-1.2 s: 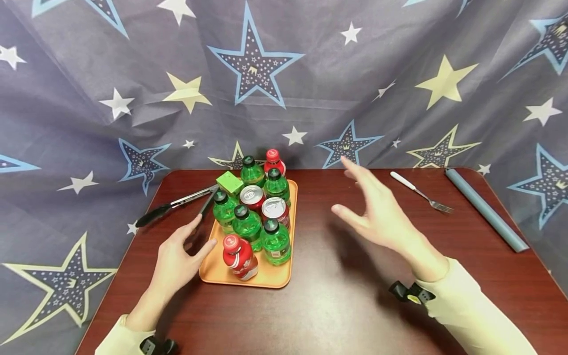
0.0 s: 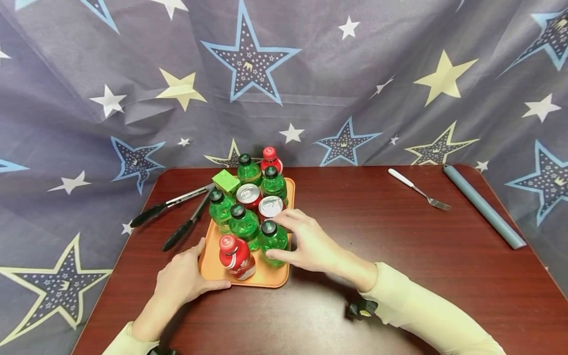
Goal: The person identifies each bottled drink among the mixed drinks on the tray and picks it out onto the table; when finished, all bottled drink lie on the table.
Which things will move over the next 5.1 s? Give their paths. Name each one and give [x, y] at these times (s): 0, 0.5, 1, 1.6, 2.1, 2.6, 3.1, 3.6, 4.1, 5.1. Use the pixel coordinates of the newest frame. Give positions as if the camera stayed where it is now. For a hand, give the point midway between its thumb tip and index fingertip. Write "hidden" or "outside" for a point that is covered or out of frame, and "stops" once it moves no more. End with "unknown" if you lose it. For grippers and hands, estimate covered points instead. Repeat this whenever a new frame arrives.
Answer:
green soda bottle with black cap: [273, 244] [271, 247] [286, 230] [345, 196] [384, 195] [409, 191] [432, 192] [453, 196] [469, 206] [467, 206]
right hand: [261, 237] [260, 241] [275, 225] [337, 190] [378, 185] [404, 184] [429, 182] [450, 185] [469, 194] [470, 196]

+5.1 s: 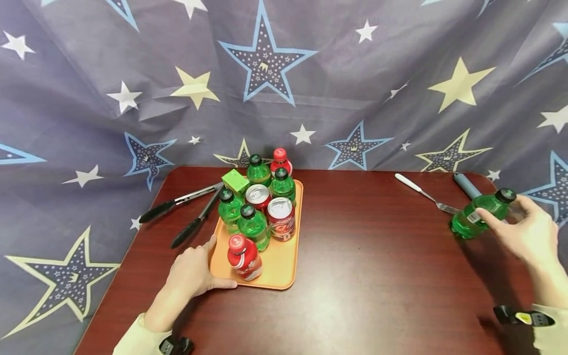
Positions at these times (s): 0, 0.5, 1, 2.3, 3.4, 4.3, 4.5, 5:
red drink bottle with red cap: [281, 164] [281, 164] [281, 164] [281, 164] [281, 163] [283, 161] [286, 161] [310, 156]
right hand: [483, 204] [492, 151] [429, 120] [300, 133] [275, 155] [272, 158] [276, 156] [299, 144]

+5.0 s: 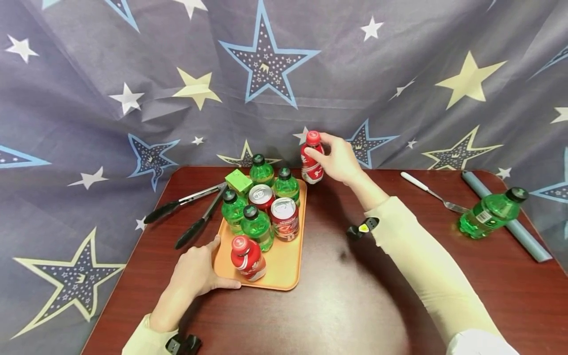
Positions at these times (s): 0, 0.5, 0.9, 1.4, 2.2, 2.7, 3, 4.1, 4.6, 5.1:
red drink bottle with red cap: [312, 158] [343, 164] [374, 169] [421, 179] [482, 209] [503, 226] [515, 236] hidden [510, 244] [510, 244]
right hand: [301, 145] [333, 152] [366, 158] [416, 169] [483, 192] unknown

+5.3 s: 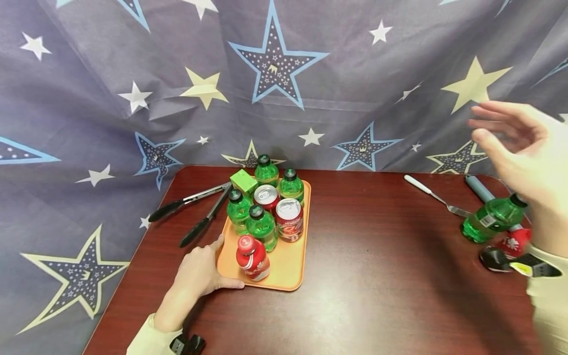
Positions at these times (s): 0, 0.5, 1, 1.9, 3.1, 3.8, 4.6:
green soda bottle with black cap: [291, 188] [291, 188] [291, 188] [291, 188] [292, 187] [315, 177] [366, 177]
right hand: [468, 120] [379, 133] [323, 153] [284, 177] [279, 184] [303, 167] [356, 161]

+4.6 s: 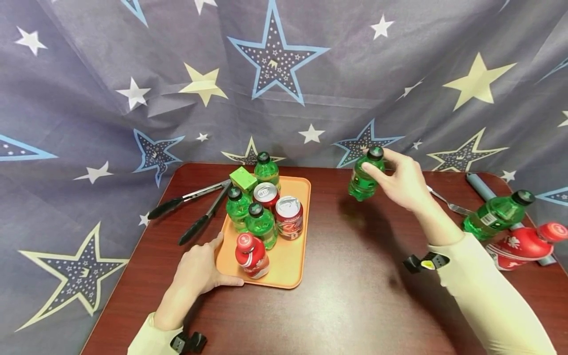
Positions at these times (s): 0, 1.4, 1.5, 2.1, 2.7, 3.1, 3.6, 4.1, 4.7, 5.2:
green soda bottle with black cap: [367, 175] [439, 201] [445, 204] [473, 221] [487, 237] [486, 243] [482, 248] [483, 249] [488, 250] [488, 250]
right hand: [357, 158] [438, 185] [445, 187] [474, 201] [487, 214] [489, 219] [482, 233] [490, 233] [496, 225] [505, 210]

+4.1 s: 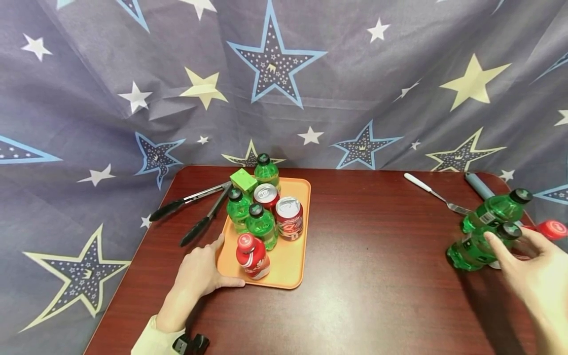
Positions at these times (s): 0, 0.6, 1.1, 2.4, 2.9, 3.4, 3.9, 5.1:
right hand: [488, 231] [493, 223] [502, 209] [339, 152] [297, 155] [272, 163] [262, 166] [260, 165]

